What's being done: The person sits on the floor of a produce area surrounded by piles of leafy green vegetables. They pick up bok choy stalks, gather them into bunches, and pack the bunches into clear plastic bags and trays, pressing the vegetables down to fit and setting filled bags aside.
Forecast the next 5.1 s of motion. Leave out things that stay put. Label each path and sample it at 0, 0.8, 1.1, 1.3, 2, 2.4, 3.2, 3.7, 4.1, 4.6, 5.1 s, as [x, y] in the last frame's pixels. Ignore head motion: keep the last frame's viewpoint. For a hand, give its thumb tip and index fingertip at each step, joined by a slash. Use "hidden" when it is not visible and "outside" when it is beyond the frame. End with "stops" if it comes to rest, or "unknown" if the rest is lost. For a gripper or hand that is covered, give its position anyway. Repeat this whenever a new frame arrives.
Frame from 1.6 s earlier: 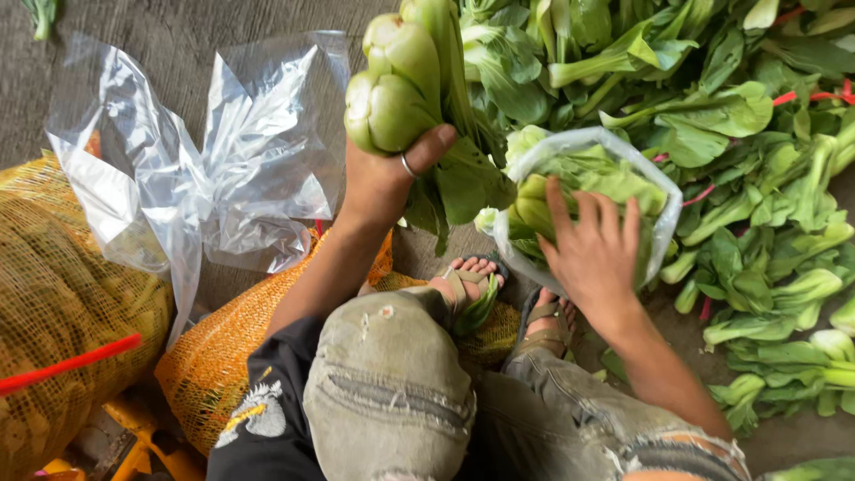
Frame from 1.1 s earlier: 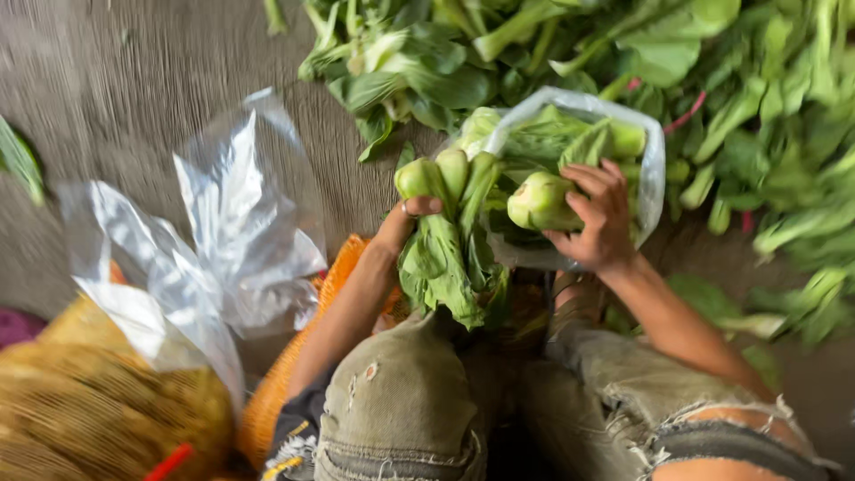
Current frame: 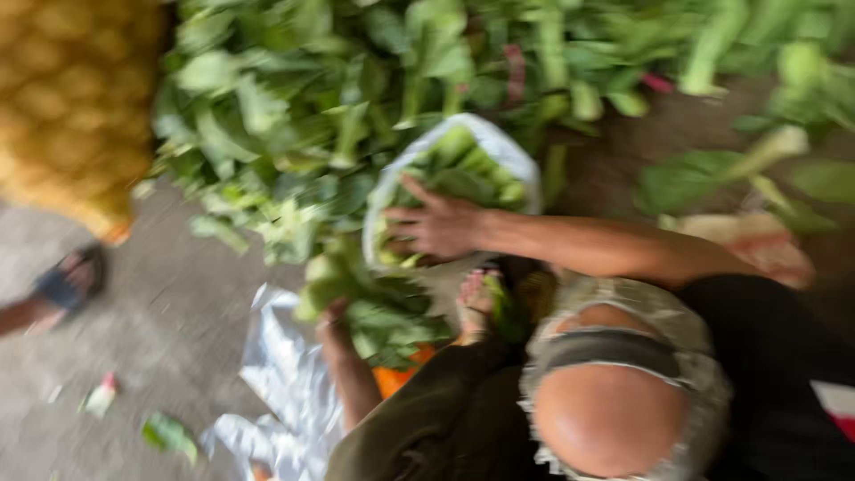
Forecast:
clear plastic bag of bok choy: [454, 190] [453, 195] [453, 195] [453, 195] [453, 195] [453, 195] [460, 191] [455, 187] [413, 207] stops
large bunch of bok choy: [361, 305] [416, 187] [427, 205] [455, 214] [510, 181] [582, 137] [746, 97] [522, 143] [508, 180] [523, 220] [460, 185]
slender bok choy stalk: hidden [770, 22] [753, 43] [733, 102] [529, 111] hidden hidden hidden hidden hidden hidden
left hand: [324, 302]/[341, 289] [431, 204]/[410, 167] [449, 231]/[413, 172] [476, 254]/[433, 169] [544, 229]/[493, 127] [657, 206]/[550, 69] [503, 233]/[467, 187] [483, 213]/[471, 185] [434, 247]/[383, 187] [482, 238]/[458, 158] [476, 202]/[417, 163]
right hand: [423, 255]/[400, 247] [684, 68]/[723, 52] [718, 94]/[738, 70] [764, 79]/[794, 46] [548, 142]/[543, 105] [642, 148]/[571, 99] [786, 55]/[719, 7] [520, 117]/[504, 67] [505, 194]/[470, 155] [514, 209]/[483, 193] [495, 201]/[451, 126]

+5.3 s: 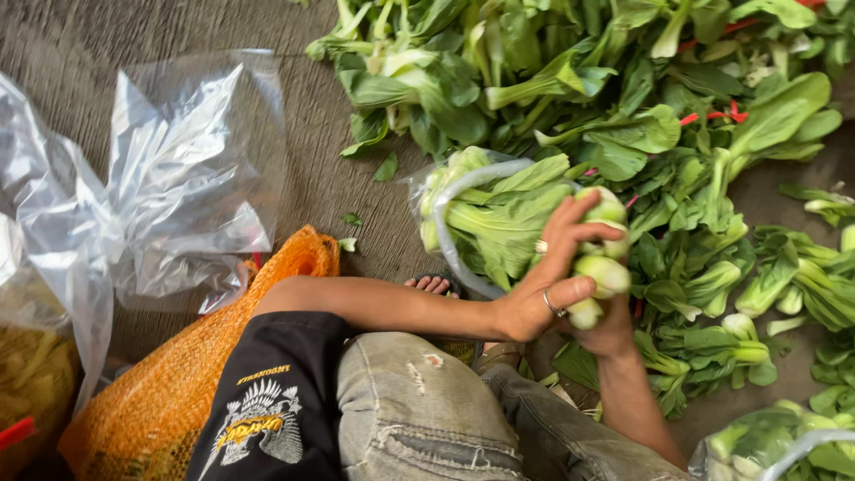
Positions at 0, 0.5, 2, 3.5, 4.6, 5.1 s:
clear plastic bag of bok choy: [501, 220] [519, 237] [515, 223] [483, 211] [491, 213] [486, 203]
large bunch of bok choy: [598, 261] [746, 345] [522, 210] [540, 208] [549, 211] [547, 198]
left hand: [591, 290]/[611, 232] [501, 192]/[489, 161] [459, 217]/[457, 184] [525, 227]/[524, 209] [496, 245]/[485, 201] [503, 231]/[481, 198]
right hand: [542, 314]/[584, 240] [698, 335]/[715, 288] [508, 256]/[502, 180] [507, 273]/[498, 220] [513, 255]/[513, 201] [511, 236]/[504, 175]

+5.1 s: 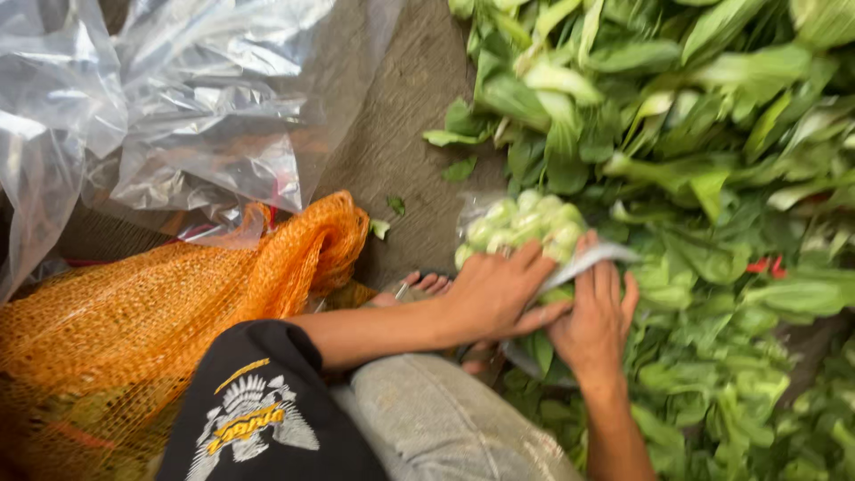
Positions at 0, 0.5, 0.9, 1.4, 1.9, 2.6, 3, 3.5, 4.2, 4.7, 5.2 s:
clear plastic bag of bok choy: [548, 261] [534, 273] [555, 286] [554, 293] [564, 296] [556, 295] [563, 296] [551, 297] stops
small bok choy stalk: hidden hidden hidden [629, 315] [637, 378] [540, 276] [518, 265] hidden hidden hidden hidden
small bunch of bok choy heads: hidden hidden hidden hidden hidden hidden hidden hidden [632, 423] [602, 405] [602, 421]
left hand: [560, 308]/[554, 263] [581, 315]/[587, 296] [511, 217]/[509, 207] [493, 311]/[457, 293] [506, 252]/[541, 245] [493, 258]/[478, 243] [487, 256]/[472, 253] [466, 294]/[432, 293] [426, 329]/[391, 316] [433, 331]/[400, 315] [424, 325]/[398, 316]
right hand: [549, 298]/[578, 242] [521, 297]/[547, 277] [530, 308]/[563, 263] [618, 329]/[656, 315] [620, 374]/[642, 362] [527, 271]/[546, 247] [516, 254]/[526, 236] [646, 353]/[690, 340] [583, 392]/[602, 380] [563, 401]/[585, 394] [572, 408]/[607, 395]

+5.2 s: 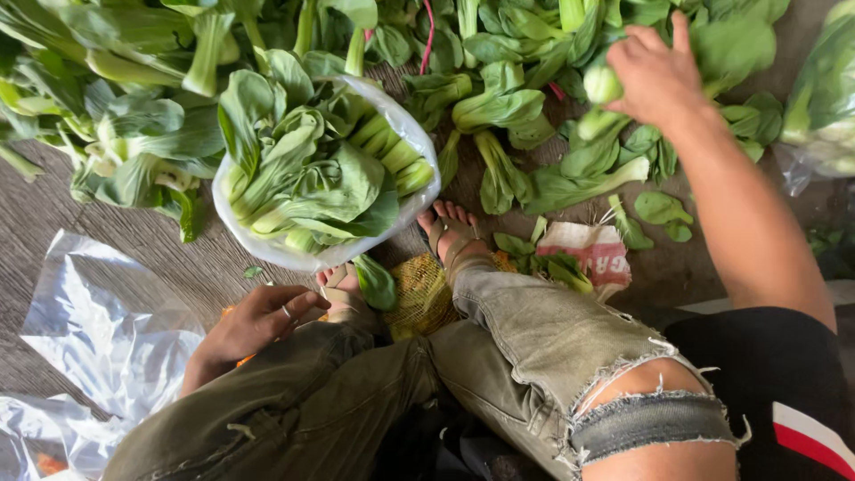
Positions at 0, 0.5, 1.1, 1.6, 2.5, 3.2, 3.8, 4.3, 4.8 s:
clear plastic bag of bok choy: [325, 171] [325, 171] [325, 171] [325, 171] [325, 171] [332, 150] [342, 165] [341, 181] [319, 156]
small bunch of bok choy heads: [641, 73] [631, 117] [489, 123] [496, 106] [381, 20] [314, 199] [325, 225] [345, 216] [306, 197]
left hand: [309, 299]/[320, 307] [324, 287]/[333, 301] [336, 290]/[351, 299] [395, 262]/[352, 114] [401, 85]/outside [344, 237]/[355, 240] [362, 271]/[365, 266] [368, 285]/[369, 290] [356, 241]/[368, 245]
right hand: [613, 109]/[617, 52] [602, 132]/[609, 82] [489, 160]/[474, 96] [479, 132]/[562, 22] [410, 34]/outside [368, 217]/[281, 155] [371, 253]/[302, 180] [357, 248]/[313, 240] [342, 213]/[290, 186]

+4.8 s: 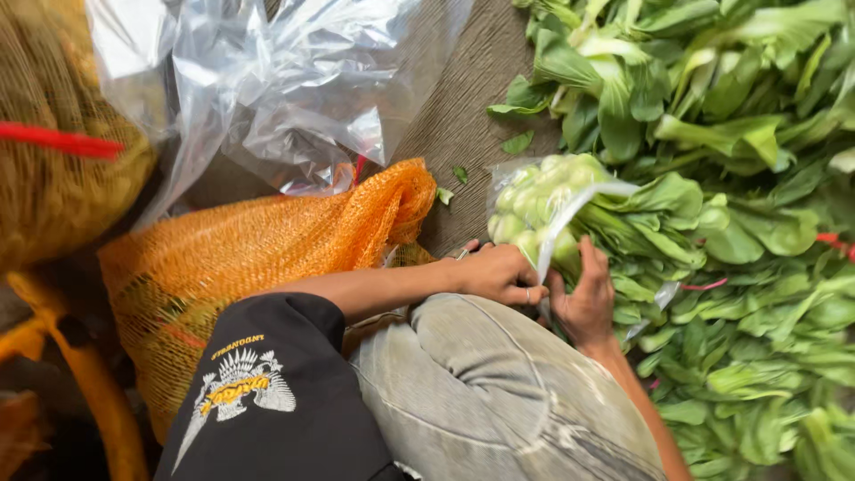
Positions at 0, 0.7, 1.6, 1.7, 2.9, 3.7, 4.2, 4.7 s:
clear plastic bag of bok choy: [588, 234] [581, 236] [571, 246] [565, 249] [531, 208] [540, 221] [537, 233] [536, 227]
small bunch of bok choy heads: [581, 254] [595, 273] [580, 268] [580, 272] hidden hidden hidden hidden
left hand: [536, 296]/[519, 296] [569, 263]/[545, 266] [522, 276]/[494, 278] [522, 281]/[496, 282] [522, 263]/[544, 272] [542, 268]/[612, 232] [536, 272]/[599, 212] [549, 278]/[593, 211]
right hand: [548, 270]/[583, 234] [565, 277]/[588, 258] [537, 274]/[533, 246] [532, 271]/[527, 246] [561, 293]/[546, 294] [656, 205]/[672, 176] [583, 249]/[588, 226] [607, 203]/[607, 195]

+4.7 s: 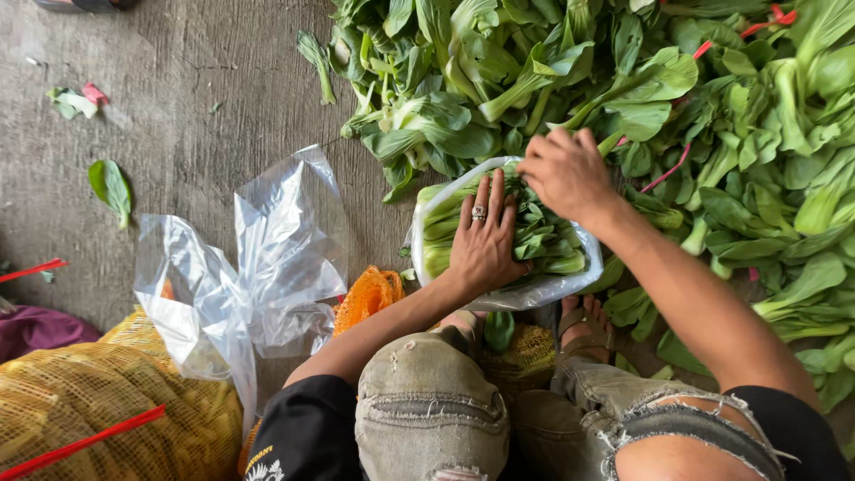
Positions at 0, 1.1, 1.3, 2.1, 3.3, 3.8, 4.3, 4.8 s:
clear plastic bag of bok choy: [505, 234] [499, 240] [501, 231] [500, 215] [488, 217] [474, 221] [482, 220] [480, 215]
left hand: [529, 267]/[507, 197] [530, 272]/[508, 209] [532, 269]/[510, 204] [417, 220]/[391, 201] [393, 160]/[400, 144] [371, 211]/[408, 199] [550, 283]/[522, 265] [530, 262]/[509, 264]
right hand: [523, 178]/[522, 172] [509, 164]/[504, 162] [516, 147]/[517, 144] [568, 203]/[567, 179] [574, 253]/[580, 258] [558, 248]/[566, 271] [567, 249]/[556, 249] [577, 232]/[586, 208]

